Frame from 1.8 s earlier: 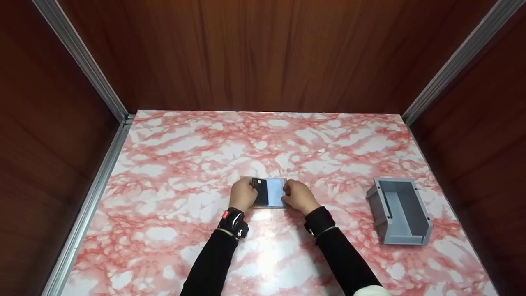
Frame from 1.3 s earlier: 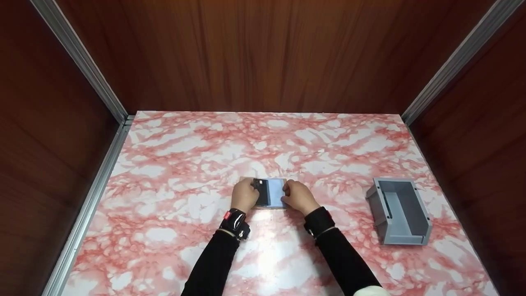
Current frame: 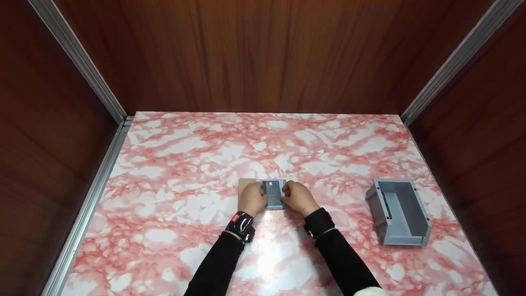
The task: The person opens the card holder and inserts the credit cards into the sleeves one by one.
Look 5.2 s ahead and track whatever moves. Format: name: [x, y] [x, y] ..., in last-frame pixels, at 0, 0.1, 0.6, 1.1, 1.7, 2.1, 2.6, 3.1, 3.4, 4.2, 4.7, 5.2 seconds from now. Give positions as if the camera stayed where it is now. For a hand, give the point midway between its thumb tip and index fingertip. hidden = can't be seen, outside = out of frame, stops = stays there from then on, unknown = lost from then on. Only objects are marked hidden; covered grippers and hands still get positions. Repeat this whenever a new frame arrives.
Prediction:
left hand: [269, 191] [269, 191] [265, 187] [247, 182] [246, 188] stops
right hand: [287, 193] [287, 192] [287, 192] [287, 192] [287, 192] [287, 192] [285, 185] [280, 177] stops

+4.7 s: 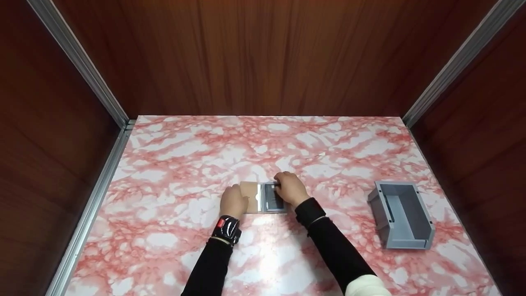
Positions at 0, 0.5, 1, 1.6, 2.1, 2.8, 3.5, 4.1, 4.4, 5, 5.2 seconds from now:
right hand: [280, 181] [279, 178] [279, 177] [280, 176] [280, 175] [271, 173] [262, 177] [262, 187] stops

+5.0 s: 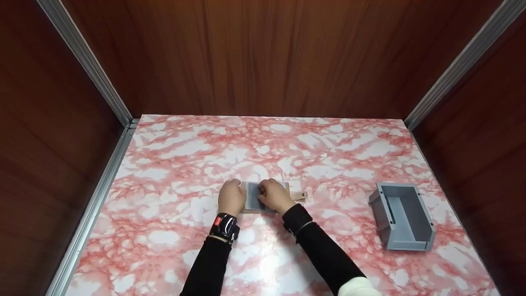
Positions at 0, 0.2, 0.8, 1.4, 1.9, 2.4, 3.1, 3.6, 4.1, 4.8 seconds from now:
right hand: [264, 190] [264, 190] [263, 190] [274, 184] [300, 174] [317, 168] [341, 166] [369, 168] [388, 173] [394, 183]

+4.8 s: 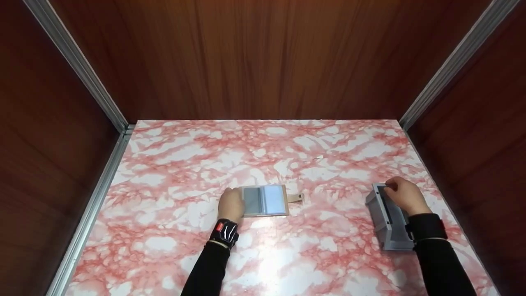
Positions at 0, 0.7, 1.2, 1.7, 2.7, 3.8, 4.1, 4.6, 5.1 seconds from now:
black VIP card: hidden hidden [388, 208] [388, 208] [388, 205] [392, 203] [398, 200] [404, 194] [392, 178]
right hand: [390, 183] [391, 193] [392, 202] [392, 203] [392, 201] [403, 198] [408, 195] [415, 188] [404, 173]

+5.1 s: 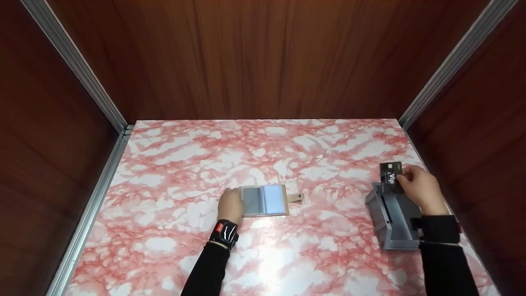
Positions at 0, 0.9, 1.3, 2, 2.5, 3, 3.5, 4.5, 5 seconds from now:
black VIP card: [392, 178] [345, 169] [320, 172] [298, 180] [287, 186] [279, 190] [272, 195] [266, 198] [267, 199]
right hand: [404, 173] [356, 163] [332, 166] [309, 175] [298, 180] [290, 185] [282, 190] [276, 192] [277, 193]

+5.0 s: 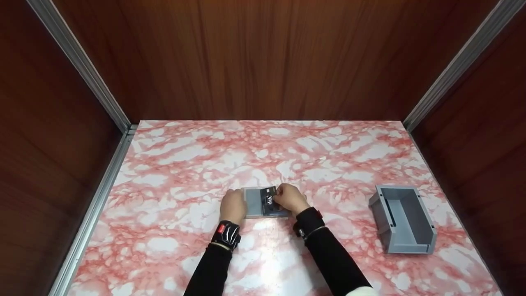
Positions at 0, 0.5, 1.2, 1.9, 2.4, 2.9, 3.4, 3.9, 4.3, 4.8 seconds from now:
black VIP card: [270, 201] [269, 200] [270, 200] [266, 202] [262, 201] [258, 201] stops
right hand: [280, 194] [280, 195] [281, 195] [277, 197] [273, 196] [270, 195] [268, 195] [269, 193] [283, 185] [302, 181]

